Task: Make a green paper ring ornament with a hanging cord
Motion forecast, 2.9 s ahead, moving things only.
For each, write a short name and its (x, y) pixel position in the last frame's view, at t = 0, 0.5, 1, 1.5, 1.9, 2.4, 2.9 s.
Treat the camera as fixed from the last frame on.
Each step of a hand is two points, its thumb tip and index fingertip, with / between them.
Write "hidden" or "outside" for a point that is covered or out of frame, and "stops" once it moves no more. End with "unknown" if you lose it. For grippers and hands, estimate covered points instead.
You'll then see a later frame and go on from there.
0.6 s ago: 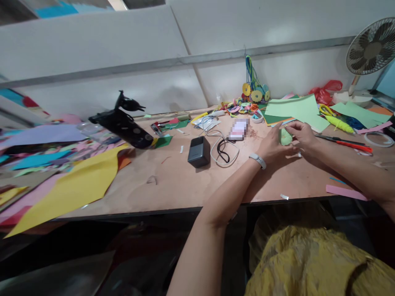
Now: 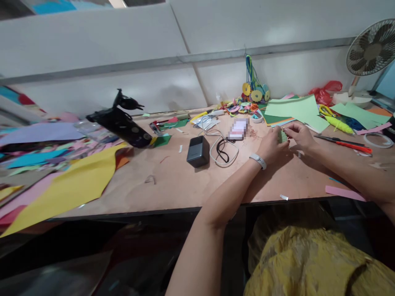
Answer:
thin yellow cord: hidden hidden (284, 131) (288, 131) (297, 129) (291, 122) (288, 120)
left hand: (288, 140)/(284, 135) (289, 136)/(283, 136) (287, 133)/(280, 137) (290, 137)/(281, 136) (291, 136)/(283, 136) (285, 125)/(290, 127) (276, 122)/(285, 128)
right hand: (281, 129)/(284, 131) (280, 132)/(283, 133) (282, 129)/(284, 131) (286, 124)/(288, 125) (293, 122)/(294, 115) (286, 112)/(288, 108) (284, 106)/(285, 105)

